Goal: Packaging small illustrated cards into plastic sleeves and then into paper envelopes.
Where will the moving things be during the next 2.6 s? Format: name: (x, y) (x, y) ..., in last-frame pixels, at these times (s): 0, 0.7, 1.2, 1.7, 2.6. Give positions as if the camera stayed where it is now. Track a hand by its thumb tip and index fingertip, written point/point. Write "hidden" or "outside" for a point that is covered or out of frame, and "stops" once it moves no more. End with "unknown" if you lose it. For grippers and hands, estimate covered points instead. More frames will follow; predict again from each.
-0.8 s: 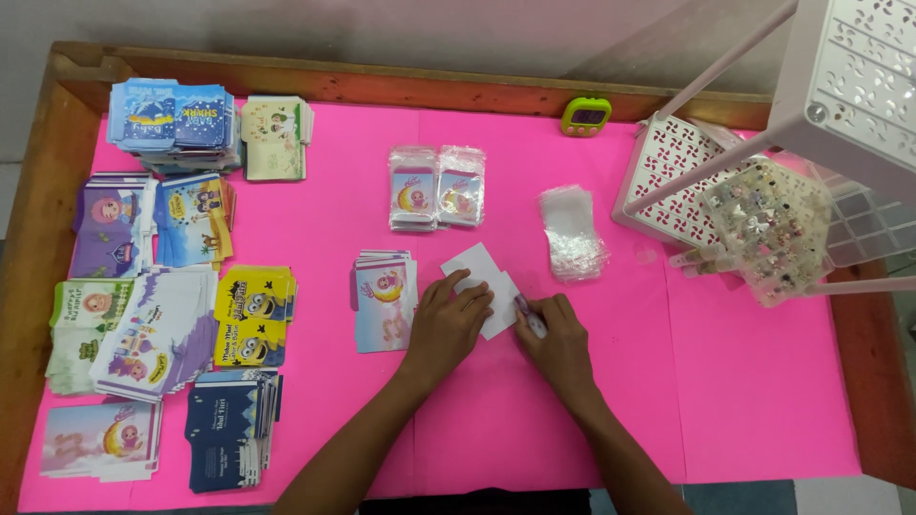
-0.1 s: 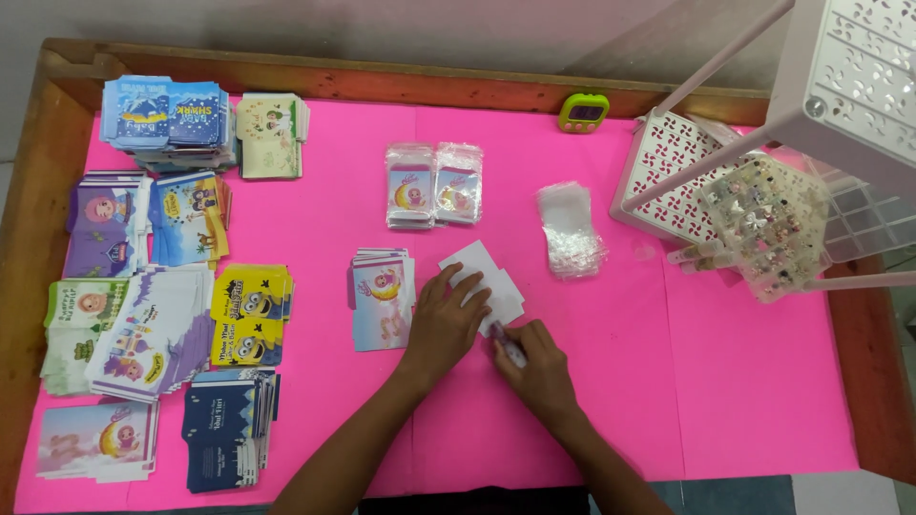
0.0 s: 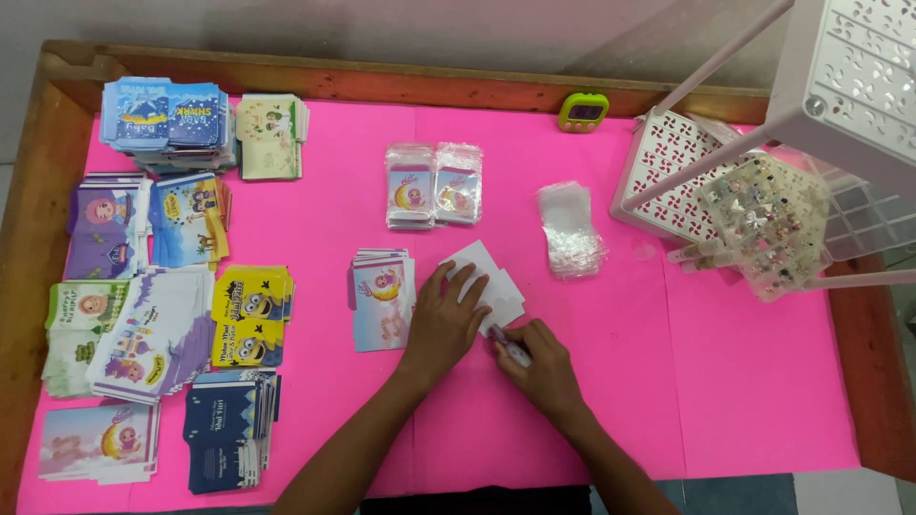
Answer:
glue tape pen: (510, 346) (525, 300) (531, 314) (533, 326) (519, 293)
right hand: (496, 346)/(506, 338) (512, 300)/(523, 292) (522, 312)/(531, 308) (522, 323)/(533, 318) (510, 293)/(519, 285)

